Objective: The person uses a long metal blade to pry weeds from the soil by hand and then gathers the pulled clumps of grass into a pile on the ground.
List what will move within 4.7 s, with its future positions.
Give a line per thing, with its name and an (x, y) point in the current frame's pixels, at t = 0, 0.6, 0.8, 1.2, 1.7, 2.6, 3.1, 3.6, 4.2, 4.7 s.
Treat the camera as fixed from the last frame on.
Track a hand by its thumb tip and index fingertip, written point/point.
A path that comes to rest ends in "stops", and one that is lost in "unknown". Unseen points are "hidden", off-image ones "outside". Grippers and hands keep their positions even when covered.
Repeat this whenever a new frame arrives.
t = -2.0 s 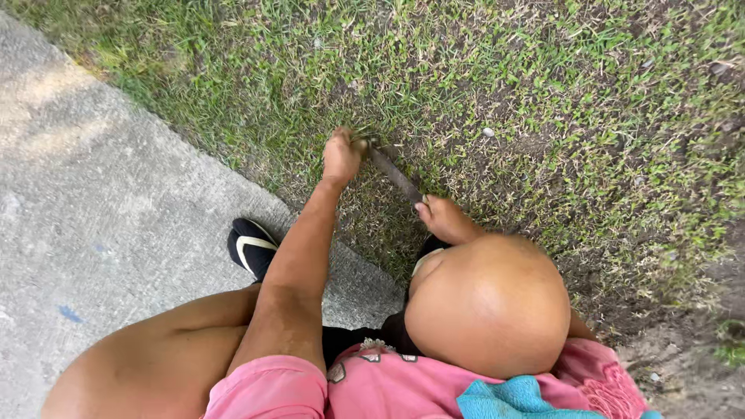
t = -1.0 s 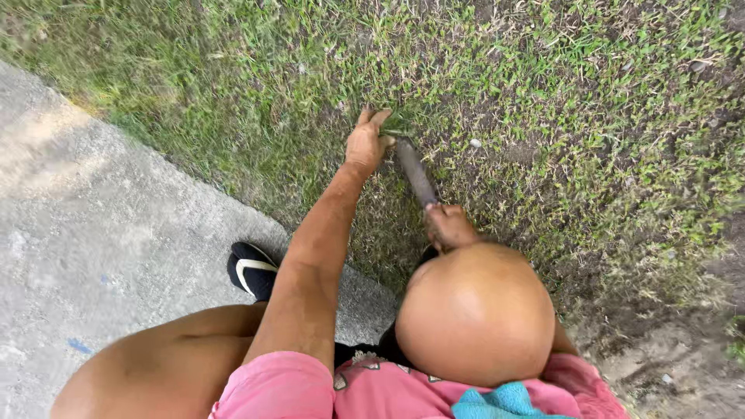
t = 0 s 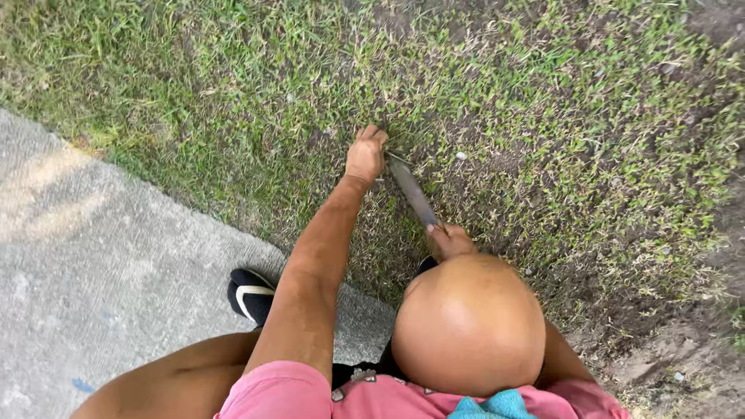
long metal blade: (416, 196) (416, 188) (417, 164) (417, 186) (421, 180) (436, 201) (423, 193) (439, 198) (429, 189) (420, 181)
bunch of weeds with roots: (385, 148) (382, 141) (378, 136) (374, 137) (367, 139) (384, 121) (367, 138) (388, 137) (382, 128) (266, 101)
left hand: (376, 149)/(385, 139) (378, 141)/(379, 136) (371, 139)/(375, 132) (372, 139)/(370, 129) (371, 137)/(370, 133) (387, 120)/(386, 116) (368, 136)/(369, 135) (393, 139)/(378, 136) (384, 145)/(373, 148) (268, 104)/(259, 105)
right hand: (428, 226)/(430, 238) (435, 217)/(438, 233) (444, 186)/(451, 193) (431, 215)/(434, 228) (445, 211)/(452, 220) (454, 242)/(460, 255) (437, 226)/(441, 240) (456, 220)/(459, 233) (462, 188)/(462, 184) (442, 216)/(452, 223)

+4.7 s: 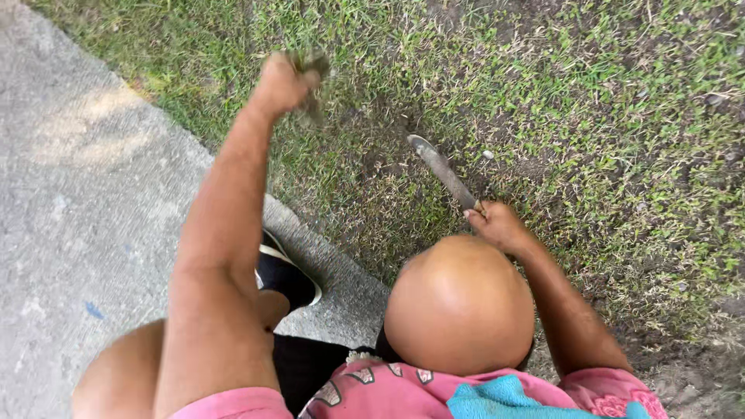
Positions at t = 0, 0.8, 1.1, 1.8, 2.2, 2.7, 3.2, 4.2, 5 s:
long metal blade: (447, 177) (421, 147) (361, 143) (286, 140) (290, 132) (278, 133) (280, 141) (250, 134) (251, 150)
bunch of weeds with roots: (310, 79) (153, 64) (260, 122) (267, 94) (258, 90) (263, 93) (253, 86) (184, 85) (224, 97)
left hand: (311, 81)/(302, 82) (149, 63)/(151, 68) (263, 125)/(258, 116) (265, 92)/(267, 89) (256, 73)/(255, 74) (257, 80)/(256, 76) (254, 77)/(247, 64) (184, 88)/(180, 78) (223, 96)/(227, 86)
right hand: (464, 214)/(473, 223) (447, 185)/(465, 187) (376, 171)/(387, 181) (295, 172)/(297, 191) (297, 159)/(306, 168) (282, 153)/(284, 170) (285, 165)/(285, 178) (259, 165)/(262, 184) (258, 179)/(263, 188)

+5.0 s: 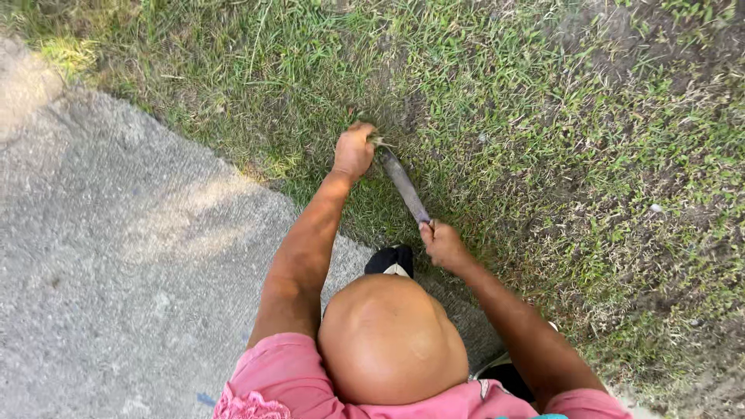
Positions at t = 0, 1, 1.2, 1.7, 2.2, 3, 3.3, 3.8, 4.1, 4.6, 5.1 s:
long metal blade: (407, 192) (411, 191) (408, 184) (429, 199) (426, 208) (412, 185) (465, 178) (539, 134) (515, 169) (494, 162) (490, 140)
bunch of weeds with roots: (372, 139) (379, 147) (370, 142) (342, 138) (353, 129) (355, 122) (337, 110) (428, 91) (474, 85) (371, 4) (441, 68)
left hand: (372, 138)/(377, 128) (377, 143)/(382, 133) (371, 145)/(376, 140) (328, 116)/(330, 120) (360, 128)/(359, 110) (359, 107)/(357, 105) (339, 91)/(340, 90) (436, 83)/(435, 71) (468, 84)/(482, 72) (385, 2)/outside (441, 86)/(429, 77)
right hand: (417, 222)/(418, 230) (423, 216)/(427, 233) (422, 211)/(430, 215) (443, 237)/(447, 247) (443, 245)/(448, 254) (424, 217)/(432, 222) (462, 219)/(460, 229) (528, 184)/(519, 197) (508, 212)/(502, 224) (494, 206)/(491, 221) (490, 185)/(486, 196)

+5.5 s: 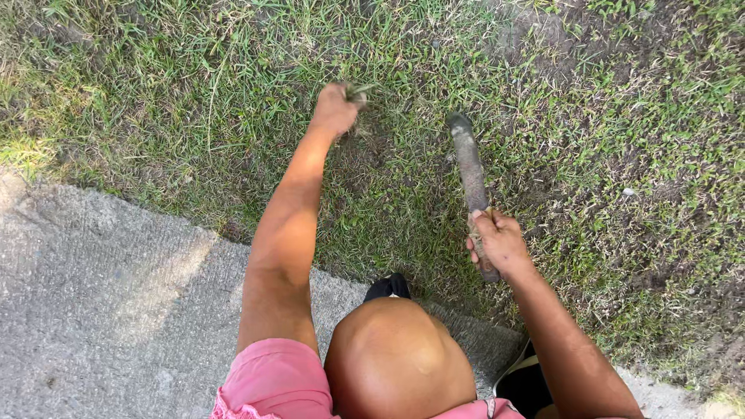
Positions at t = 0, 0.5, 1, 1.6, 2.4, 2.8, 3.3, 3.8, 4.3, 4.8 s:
long metal blade: (471, 171) (438, 185) (417, 163) (414, 157) (420, 164) (413, 162) (425, 154) (403, 143) (393, 131) (403, 135)
bunch of weeds with roots: (355, 100) (384, 105) (369, 111) (372, 111) (327, 126) (294, 105) (342, 56) (367, 75) (359, 71) (362, 67)
left hand: (363, 98)/(362, 99) (383, 104)/(380, 99) (374, 108)/(372, 108) (378, 110)/(371, 107) (331, 121)/(333, 103) (292, 103)/(290, 85) (347, 53)/(350, 51) (371, 71)/(361, 52) (365, 66)/(355, 52) (363, 73)/(359, 52)
right hand: (477, 213)/(472, 223) (452, 227)/(450, 236) (424, 196)/(422, 211) (423, 189)/(422, 201) (435, 203)/(439, 212) (430, 212)/(431, 220) (438, 196)/(438, 207) (413, 171)/(410, 188) (402, 169)/(402, 185) (412, 158)/(413, 174)

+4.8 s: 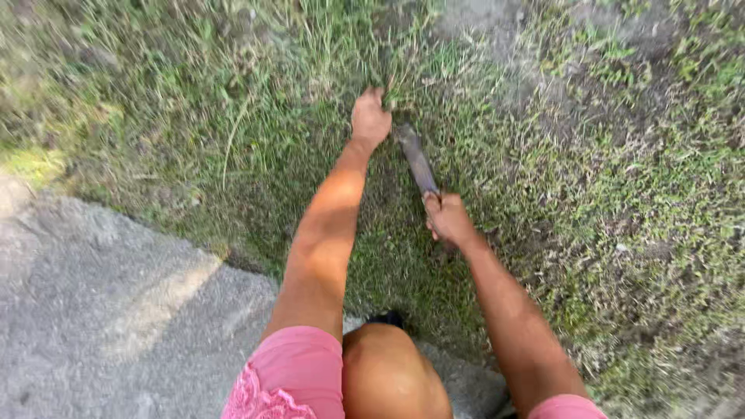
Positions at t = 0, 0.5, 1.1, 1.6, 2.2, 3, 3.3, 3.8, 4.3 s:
long metal blade: (420, 168) (414, 157) (397, 167) (400, 158) (425, 221) (470, 209) (452, 184) (436, 169) (444, 185)
bunch of weeds with roots: (385, 102) (376, 104) (380, 98) (369, 98) (282, 154) (411, 103) (412, 109) (406, 108) (403, 104)
left hand: (386, 107)/(384, 88) (383, 100)/(367, 90) (376, 100)/(378, 80) (375, 85)/(362, 77) (285, 149)/(284, 135) (422, 107)/(412, 93) (422, 110)/(412, 94) (416, 108)/(409, 92) (414, 102)/(403, 90)
right hand: (427, 189)/(427, 205) (426, 186)/(423, 204) (402, 197)/(402, 214) (407, 190)/(405, 207) (443, 260)/(445, 270) (477, 248)/(475, 263) (456, 215)/(452, 232) (432, 204)/(426, 217) (451, 220)/(445, 237)

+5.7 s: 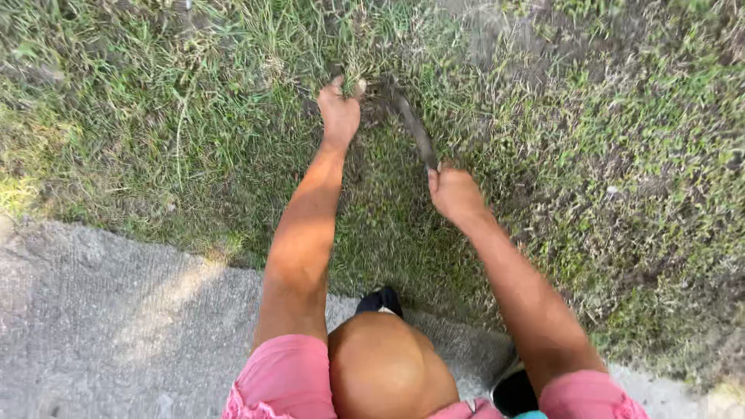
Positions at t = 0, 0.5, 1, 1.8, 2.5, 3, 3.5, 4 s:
long metal blade: (419, 134) (399, 149) (389, 154) (399, 163) (429, 184) (590, 256) (728, 383) outside
bunch of weeds with roots: (350, 87) (350, 84) (349, 72) (331, 86) (316, 77) (431, 105) (643, 261) outside
left hand: (357, 88)/(355, 80) (363, 78)/(344, 67) (362, 73)/(343, 63) (340, 80)/(334, 75) (339, 59)/(326, 43) (452, 108)/(452, 94) (661, 280)/(662, 267) outside
right hand: (431, 179)/(436, 191) (412, 179)/(414, 193) (402, 190)/(403, 206) (409, 194)/(410, 205) (448, 218)/(454, 227) (603, 303)/(614, 301) outside outside

